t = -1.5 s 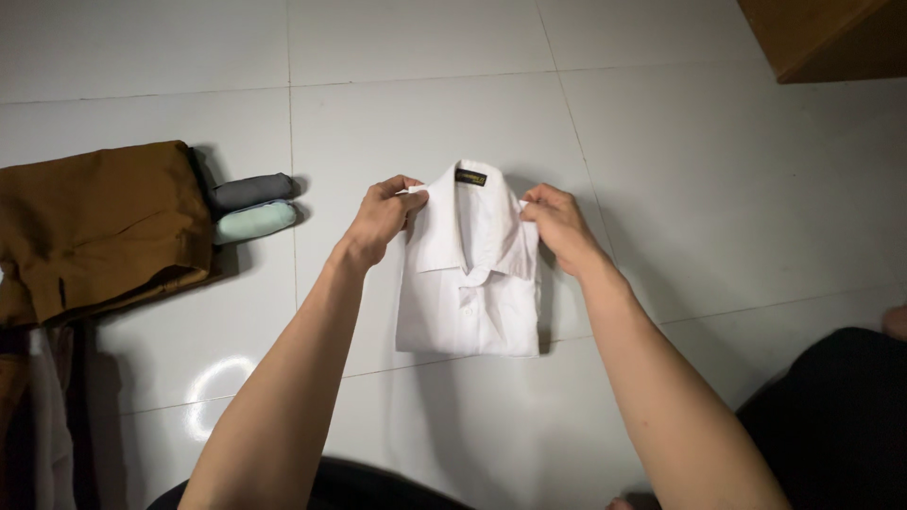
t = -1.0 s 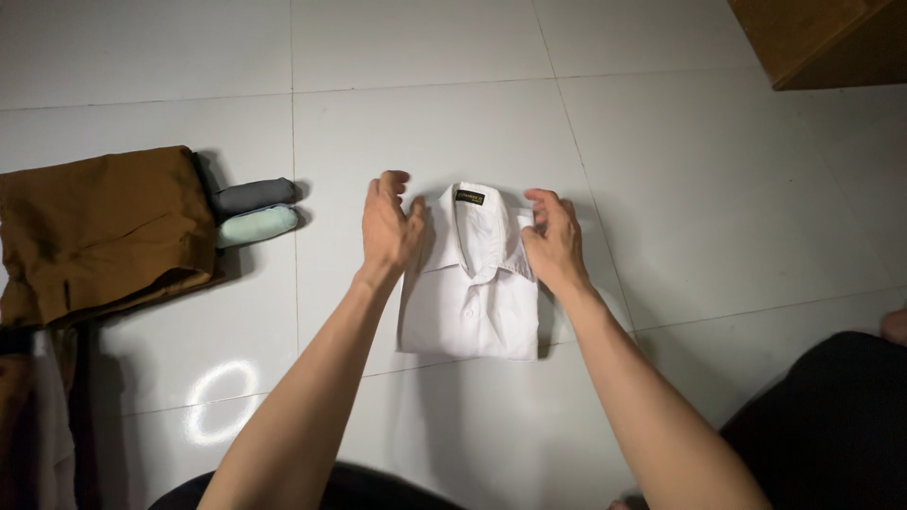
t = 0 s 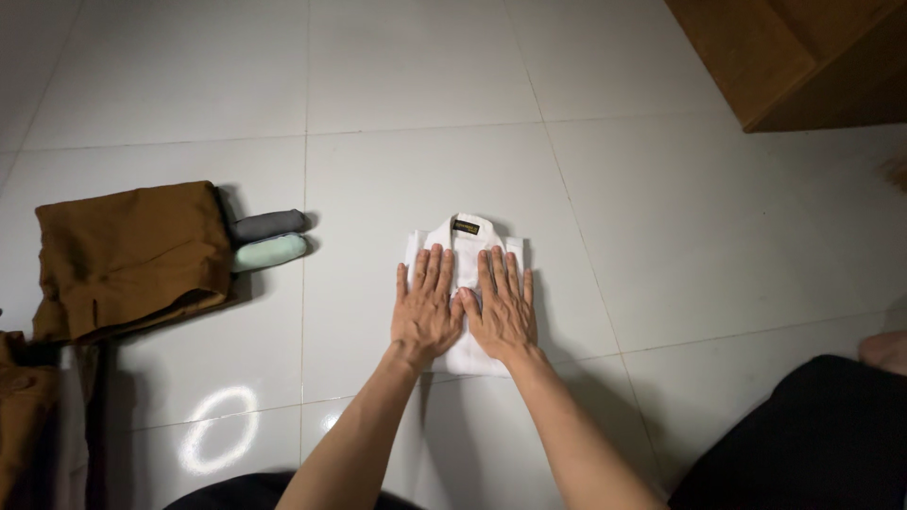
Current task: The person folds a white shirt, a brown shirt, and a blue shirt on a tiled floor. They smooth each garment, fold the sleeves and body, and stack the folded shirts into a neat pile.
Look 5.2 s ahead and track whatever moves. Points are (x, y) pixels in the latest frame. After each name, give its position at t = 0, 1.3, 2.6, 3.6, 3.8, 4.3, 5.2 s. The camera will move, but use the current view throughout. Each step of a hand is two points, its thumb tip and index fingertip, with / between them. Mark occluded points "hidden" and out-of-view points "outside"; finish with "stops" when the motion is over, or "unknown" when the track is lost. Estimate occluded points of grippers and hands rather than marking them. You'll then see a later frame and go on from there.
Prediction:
left hand: (459, 294)/(445, 252) (432, 288)/(394, 271) (418, 276)/(410, 289) (381, 330)/(379, 300) (137, 424)/(106, 401) outside outside
right hand: (464, 293)/(484, 254) (504, 286)/(545, 270) (514, 267)/(524, 276) (443, 313)/(453, 274) (341, 347)/(338, 331) outside/(40, 500) outside

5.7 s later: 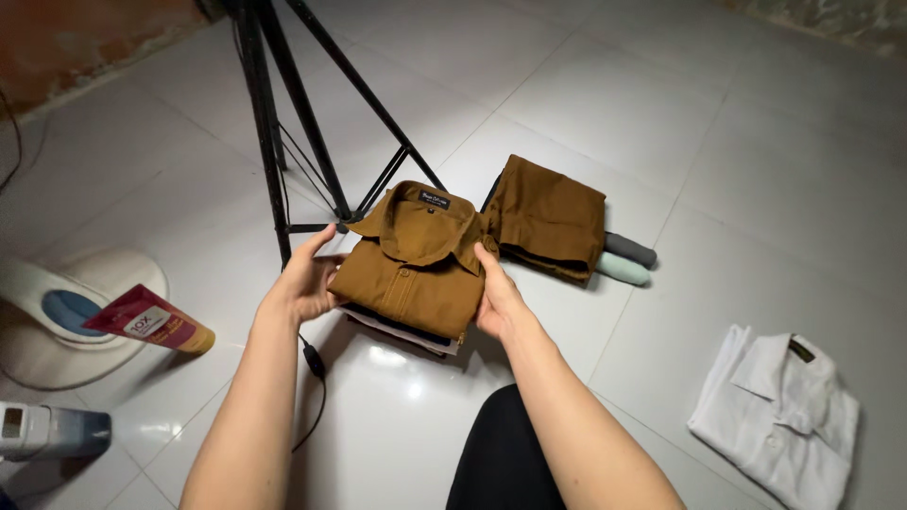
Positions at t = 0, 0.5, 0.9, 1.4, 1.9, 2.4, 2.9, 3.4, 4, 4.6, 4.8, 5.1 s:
folded brown collared shirt: (415, 265) (413, 268) (541, 259) (888, 435) outside (804, 446) (806, 450) (860, 454) (814, 430) (860, 433) stops
left hand: (338, 226)/(366, 257) (383, 229)/(390, 241) (529, 228)/(530, 231) (874, 412)/(842, 370) outside/(898, 374) (783, 407)/(762, 400) (787, 385)/(774, 358) (834, 384)/(839, 368) (784, 355)/(770, 340) (827, 380)/(832, 356) (823, 445)/(831, 404) (797, 442)/(795, 398)
right hand: (479, 246)/(456, 256) (479, 261)/(479, 267) (638, 277)/(628, 265) outside outside (893, 494)/(880, 479) outside outside (894, 423)/(905, 414) (808, 408)/(830, 376) (809, 407)/(826, 377) (827, 420)/(852, 385)

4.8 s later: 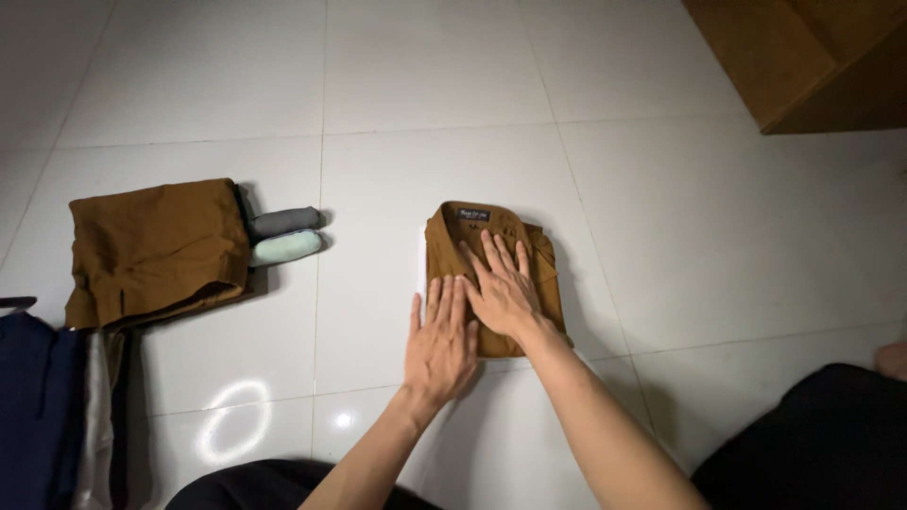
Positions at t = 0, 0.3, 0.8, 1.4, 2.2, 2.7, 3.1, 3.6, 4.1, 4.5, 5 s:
folded brown collared shirt: (492, 283) (492, 283) (492, 283) (490, 286) (489, 281) (492, 255) (484, 257) (506, 167) (481, 279) stops
left hand: (468, 320)/(457, 279) (463, 323)/(447, 283) (434, 327)/(417, 334) (442, 326)/(445, 330) (431, 257)/(450, 263) (441, 215)/(441, 220) (426, 206)/(433, 218) (426, 134)/(440, 135) (423, 266)/(434, 255) (410, 246)/(406, 246) (473, 230)/(470, 243)
right hand: (464, 280)/(465, 242) (460, 296)/(463, 250) (571, 307)/(578, 298) (549, 325)/(545, 315) (548, 255)/(541, 266) (543, 234)/(544, 223) (535, 227)/(536, 219) (576, 156)/(568, 146) (531, 270)/(543, 263) (533, 258)/(551, 254) (514, 245)/(534, 225)

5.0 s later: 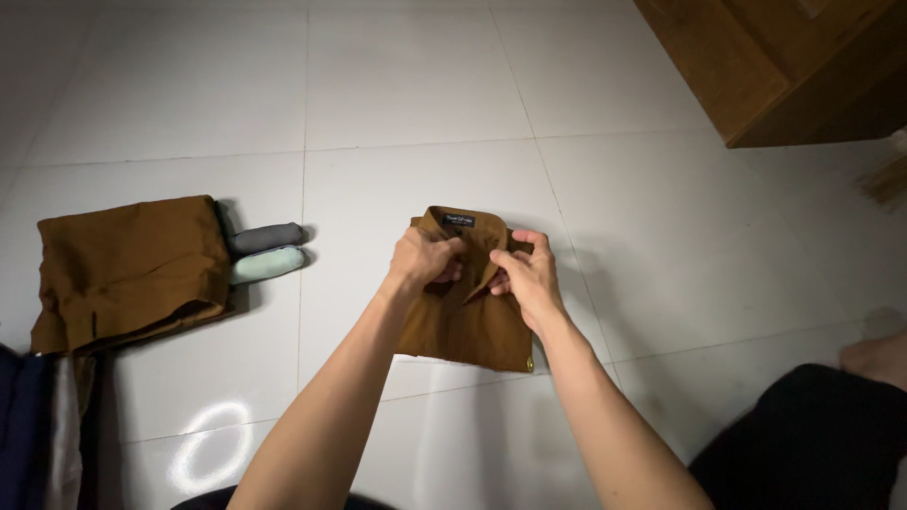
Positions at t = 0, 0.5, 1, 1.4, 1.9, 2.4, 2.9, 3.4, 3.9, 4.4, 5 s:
folded navy blue collared shirt: (14, 436) (14, 436) (14, 436) (14, 436) (14, 436) (14, 436) (14, 436) (14, 436) outside outside outside
left hand: (455, 243)/(452, 256) (424, 277)/(424, 268) (444, 336)/(436, 295) (459, 302)/(444, 271) (453, 305)/(444, 267) (444, 334)/(430, 294) (123, 415)/(75, 388) outside outside outside outside
right hand: (496, 257)/(515, 237) (481, 278)/(482, 261) (457, 310)/(466, 267) (468, 302)/(478, 268) (470, 296)/(486, 254) (463, 302)/(477, 261) (392, 335)/(400, 286) outside/(55, 493) outside outside outside

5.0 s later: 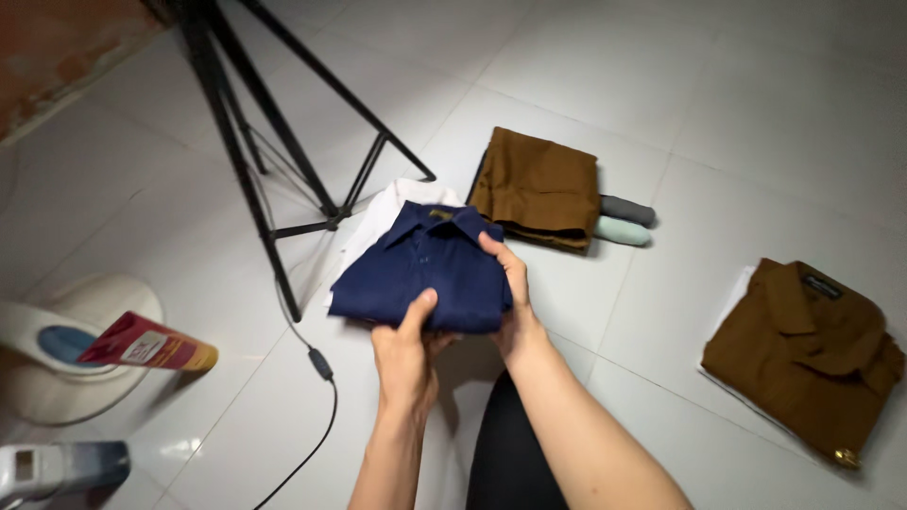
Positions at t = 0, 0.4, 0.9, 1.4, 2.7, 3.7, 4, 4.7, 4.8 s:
folded navy blue collared shirt: (422, 271) (586, 293) (898, 349) (840, 353) stops
left hand: (428, 294)/(426, 286) (473, 294)/(537, 288) (852, 307)/(846, 280) (785, 319)/(784, 299) (838, 310)/(836, 312) (829, 344)/(834, 305) (830, 342)/(834, 304) (761, 313)/(740, 290) (759, 312)/(723, 301)
right hand: (486, 238)/(448, 242) (661, 318)/(598, 303) outside (896, 378)/(891, 352) (901, 354)/(891, 344) (838, 349)/(866, 324) (838, 349)/(866, 324) (906, 379)/outside (890, 375)/(883, 396)

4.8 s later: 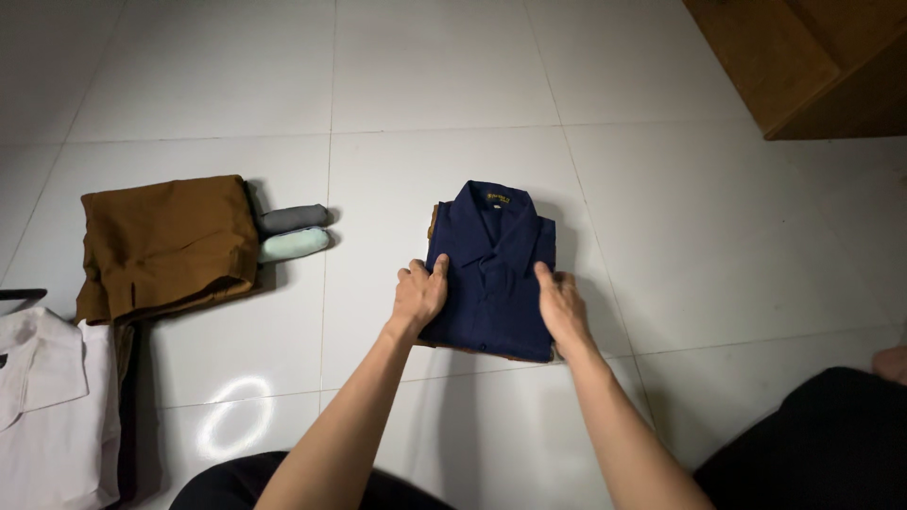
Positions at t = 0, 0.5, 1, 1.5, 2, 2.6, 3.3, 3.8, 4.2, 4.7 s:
left hand: (444, 259)/(423, 259) (447, 262)/(426, 283) (441, 261)/(412, 268) (457, 264)/(412, 255) (481, 268)/(469, 223) (478, 274)/(467, 236) (481, 275)/(459, 236) (481, 275)/(458, 237) (482, 275)/(458, 238) (494, 279)/(477, 246)
right hand: (539, 265)/(554, 275) (534, 262)/(534, 274) (525, 251)/(548, 253) (510, 255)/(550, 243) (496, 264)/(512, 225) (489, 270)/(515, 234) (490, 270)/(517, 236) (490, 270)/(519, 237) (493, 267)/(521, 234) (497, 286)/(508, 250)

